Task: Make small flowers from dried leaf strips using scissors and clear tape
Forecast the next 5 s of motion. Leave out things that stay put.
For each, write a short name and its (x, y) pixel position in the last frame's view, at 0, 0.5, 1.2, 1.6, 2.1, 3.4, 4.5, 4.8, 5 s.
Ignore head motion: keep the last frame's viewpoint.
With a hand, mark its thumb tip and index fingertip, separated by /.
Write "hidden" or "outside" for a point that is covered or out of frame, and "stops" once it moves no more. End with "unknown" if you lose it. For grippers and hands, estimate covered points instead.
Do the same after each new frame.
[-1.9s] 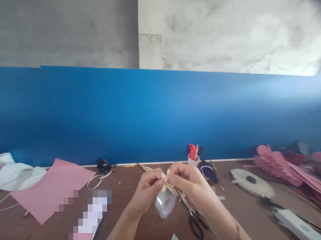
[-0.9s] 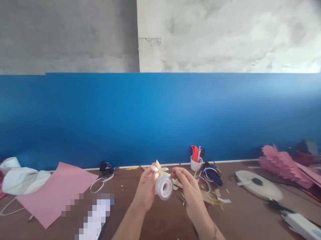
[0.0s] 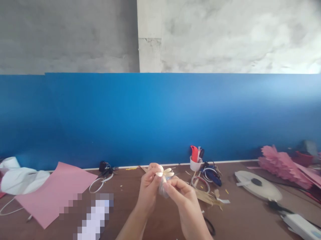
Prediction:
small pale dried-leaf flower: (164, 173) (167, 172) (164, 172) (163, 174) (162, 175) (157, 166) (152, 162) stops
roll of clear tape: (165, 187) (168, 183) (168, 186) (167, 190) (165, 191) (168, 183) (163, 175) stops
left hand: (160, 173)/(163, 179) (162, 174)/(165, 177) (163, 174)/(163, 180) (163, 174)/(164, 178) (164, 175)/(163, 180) (157, 168)/(157, 174) (153, 164)/(151, 169) (153, 164)/(151, 169) (152, 165)/(151, 173)
right hand: (164, 181)/(166, 192) (167, 180)/(173, 181) (170, 185)/(169, 184) (172, 171)/(175, 181) (176, 166)/(174, 178) (170, 178)/(168, 183) (164, 170)/(163, 171) (165, 168)/(163, 169) (166, 167)/(164, 168)

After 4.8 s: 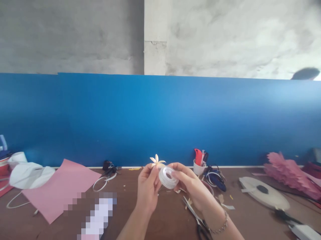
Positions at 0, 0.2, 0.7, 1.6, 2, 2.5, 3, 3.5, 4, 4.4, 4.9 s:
small pale dried-leaf flower: (157, 163) (157, 164) (164, 181) (170, 170) (170, 171) (161, 172) (167, 178) (165, 177) (164, 169) (162, 167) (161, 166)
roll of clear tape: (169, 177) (170, 177) (173, 188) (172, 188) (170, 187) (170, 185) (176, 191) (173, 191) (172, 187) (171, 183) (170, 182)
left hand: (158, 165)/(156, 170) (158, 166)/(156, 174) (160, 177)/(163, 184) (166, 176)/(170, 179) (164, 178)/(169, 180) (159, 171)/(160, 179) (165, 175)/(165, 185) (163, 175)/(163, 184) (162, 170)/(165, 177) (163, 170)/(160, 172) (161, 169)/(161, 174)
right hand: (170, 170)/(168, 171) (172, 169)/(169, 170) (177, 178)/(173, 176) (178, 174)/(173, 179) (175, 176)/(173, 183) (177, 195)/(176, 187) (172, 188)/(175, 178) (170, 197)/(172, 174) (169, 193)/(171, 177) (168, 188)/(169, 174) (164, 189)/(167, 174)

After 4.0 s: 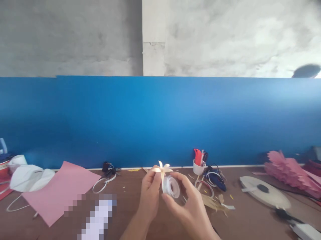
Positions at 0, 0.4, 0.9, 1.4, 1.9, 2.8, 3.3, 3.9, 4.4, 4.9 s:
small pale dried-leaf flower: (162, 169) (161, 167) (159, 166) (156, 163) (161, 163) (166, 160) (168, 160) (168, 155) (171, 162) (174, 164)
roll of clear tape: (171, 187) (170, 184) (169, 182) (170, 180) (173, 178) (178, 177) (177, 177) (172, 171) (172, 177) (175, 185)
left hand: (161, 171)/(164, 177) (162, 170)/(159, 173) (160, 170)/(159, 175) (157, 166)/(157, 174) (166, 165)/(160, 170) (170, 163)/(169, 166) (170, 161)/(173, 166) (172, 156)/(173, 160) (173, 166)/(174, 167) (178, 168)/(177, 174)
right hand: (168, 193)/(170, 177) (167, 188)/(168, 174) (163, 189)/(166, 175) (165, 181)/(168, 174) (169, 177)/(168, 172) (174, 175)/(172, 171) (174, 173)/(172, 177) (180, 169)/(183, 167) (177, 170)/(175, 172) (178, 173)/(177, 178)

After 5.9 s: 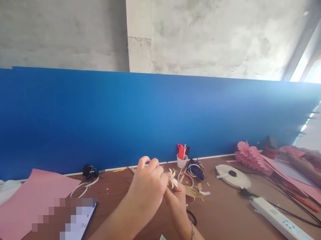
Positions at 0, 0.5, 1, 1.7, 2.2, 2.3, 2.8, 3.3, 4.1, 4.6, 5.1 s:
small pale dried-leaf flower: (173, 179) (163, 182) (163, 184) (157, 173) (156, 177) (157, 178) (160, 185) (161, 194) (154, 182) (154, 175) (151, 167)
left hand: (163, 176)/(164, 186) (152, 178)/(157, 186) (153, 179)/(158, 189) (149, 171)/(153, 177) (149, 174)/(153, 182) (149, 174)/(154, 182) (153, 180)/(157, 189) (154, 185)/(158, 197) (150, 178)/(152, 186) (149, 175)/(154, 182) (151, 172)/(151, 178)
right hand: (160, 180)/(162, 189) (170, 183)/(170, 191) (169, 179)/(173, 190) (158, 184)/(162, 196) (163, 177)/(167, 186) (163, 178)/(167, 186) (163, 179)/(166, 186) (159, 183)/(163, 192) (163, 180)/(165, 187) (154, 187)/(149, 172) (151, 184)/(150, 186)

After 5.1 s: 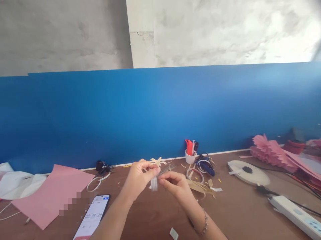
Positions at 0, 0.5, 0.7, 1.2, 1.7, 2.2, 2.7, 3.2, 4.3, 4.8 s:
small pale dried-leaf flower: (159, 163) (165, 163) (169, 163) (172, 162) (170, 161) (171, 161) (172, 161) (177, 157) (183, 155) (184, 152)
roll of clear tape: (154, 183) (158, 183) (161, 183) (167, 184) (164, 183) (165, 183) (165, 182) (174, 171) (179, 177) (167, 175)
left hand: (159, 168)/(159, 174) (165, 169)/(167, 177) (168, 170)/(171, 171) (171, 167)/(171, 170) (170, 167)/(169, 170) (170, 166)/(170, 171) (174, 167)/(173, 172) (178, 178)/(171, 165) (178, 173)/(173, 162) (171, 181)/(162, 181)
right hand: (159, 180)/(158, 181) (165, 171)/(166, 177) (168, 170)/(168, 175) (172, 170)/(170, 172) (170, 169)/(169, 173) (171, 169)/(172, 173) (173, 169)/(173, 174) (177, 167)/(178, 171) (184, 163)/(188, 171) (185, 160)/(187, 165)

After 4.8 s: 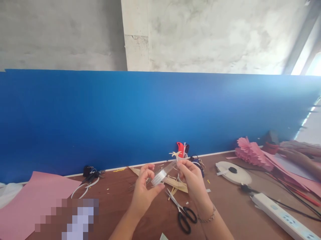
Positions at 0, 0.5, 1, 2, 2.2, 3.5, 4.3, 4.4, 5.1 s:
small pale dried-leaf flower: (176, 155) (236, 154) (240, 155) (231, 153) (230, 153) (164, 163) (159, 164) stops
roll of clear tape: (159, 178) (207, 200) (205, 204) (202, 202) (201, 202) (169, 189) (160, 189) stops
left hand: (162, 185)/(154, 185) (186, 194)/(198, 204) (190, 199)/(198, 209) (185, 198)/(194, 207) (185, 197)/(193, 207) (171, 170)/(170, 174) (165, 170)/(163, 171) (165, 170)/(164, 171) (166, 172)/(164, 174)
right hand: (177, 162)/(178, 167) (220, 159)/(218, 164) (222, 161)/(221, 166) (217, 160)/(216, 165) (216, 160)/(215, 164) (171, 171)/(170, 175) (167, 177)/(169, 181) stops

